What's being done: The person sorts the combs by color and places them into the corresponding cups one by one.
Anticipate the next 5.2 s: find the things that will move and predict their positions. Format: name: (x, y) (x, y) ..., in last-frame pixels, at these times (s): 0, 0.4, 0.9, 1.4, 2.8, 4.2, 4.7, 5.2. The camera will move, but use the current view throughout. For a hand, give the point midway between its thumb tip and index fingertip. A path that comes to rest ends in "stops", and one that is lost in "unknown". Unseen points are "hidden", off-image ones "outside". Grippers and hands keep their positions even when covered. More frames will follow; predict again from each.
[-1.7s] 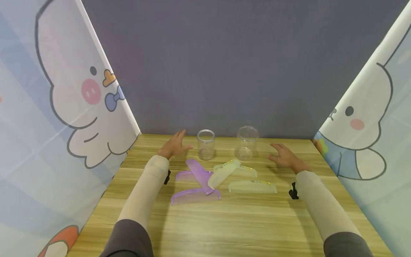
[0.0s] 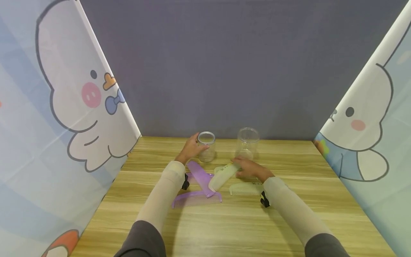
pale green comb: (224, 175) (223, 176) (222, 175) (224, 172) (230, 143) (218, 133) (208, 143) (208, 143)
right hand: (234, 170) (234, 172) (235, 175) (237, 173) (245, 147) (227, 130) (226, 130) (232, 140)

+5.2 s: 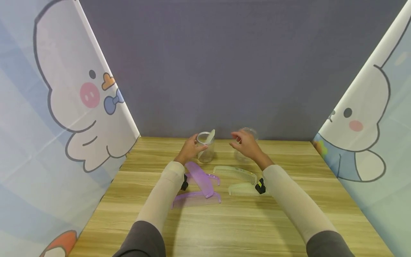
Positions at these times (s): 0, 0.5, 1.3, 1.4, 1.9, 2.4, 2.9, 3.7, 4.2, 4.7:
pale green comb: (235, 172) (235, 172) (235, 172) (235, 172) (235, 172) (235, 172) (235, 171) (236, 170) (235, 165) (236, 156)
right hand: (231, 140) (235, 155) (249, 177) (250, 178) (251, 180) (247, 177) (248, 178) (250, 175) (249, 170) (250, 162)

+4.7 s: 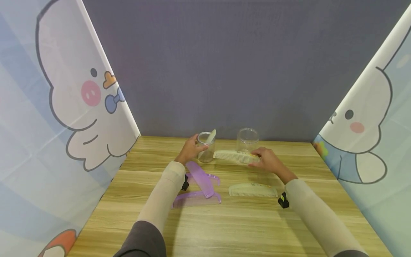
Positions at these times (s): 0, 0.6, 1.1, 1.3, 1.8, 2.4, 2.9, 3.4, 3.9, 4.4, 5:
pale green comb: (237, 156) (237, 146) (236, 140) (234, 138) (228, 134) (220, 132) (215, 131) (208, 141) (208, 141) hidden hidden
right hand: (251, 162) (252, 151) (250, 145) (248, 142) (239, 134) (228, 124) (222, 123) (220, 126) (227, 140) (234, 153) (247, 165)

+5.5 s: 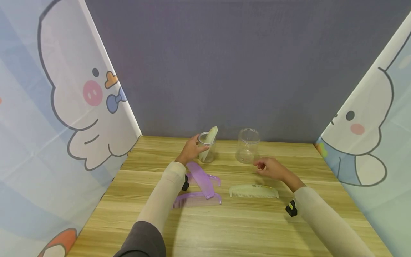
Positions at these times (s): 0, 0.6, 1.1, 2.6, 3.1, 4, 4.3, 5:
pale green comb: (254, 191) (254, 191) (254, 191) (252, 189) (251, 187) (249, 172) (249, 168) (246, 149)
right hand: (257, 171) (262, 180) (264, 189) (267, 195) (267, 193) (265, 178) (264, 172) (262, 153)

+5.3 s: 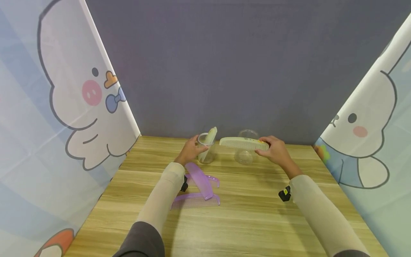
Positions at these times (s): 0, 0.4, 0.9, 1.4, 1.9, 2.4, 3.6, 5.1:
pale green comb: (244, 143) (239, 137) (233, 135) (227, 131) (219, 130) (211, 137) hidden hidden
left hand: (203, 142) (204, 142) (203, 142) (203, 142) (204, 142) (204, 142) (193, 161) (191, 171)
right hand: (259, 147) (253, 141) (246, 135) (237, 128) (225, 122) (222, 124) (250, 128) (254, 138)

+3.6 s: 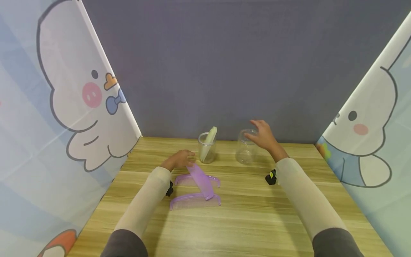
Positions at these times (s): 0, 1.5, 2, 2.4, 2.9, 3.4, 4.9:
purple comb: (202, 181) (204, 178) (205, 175) (206, 173) (211, 170) (212, 165) (228, 134)
left hand: (193, 161) (191, 171) (190, 171) (190, 170) (195, 167) (195, 163) (212, 134)
right hand: (249, 127) (254, 138) stops

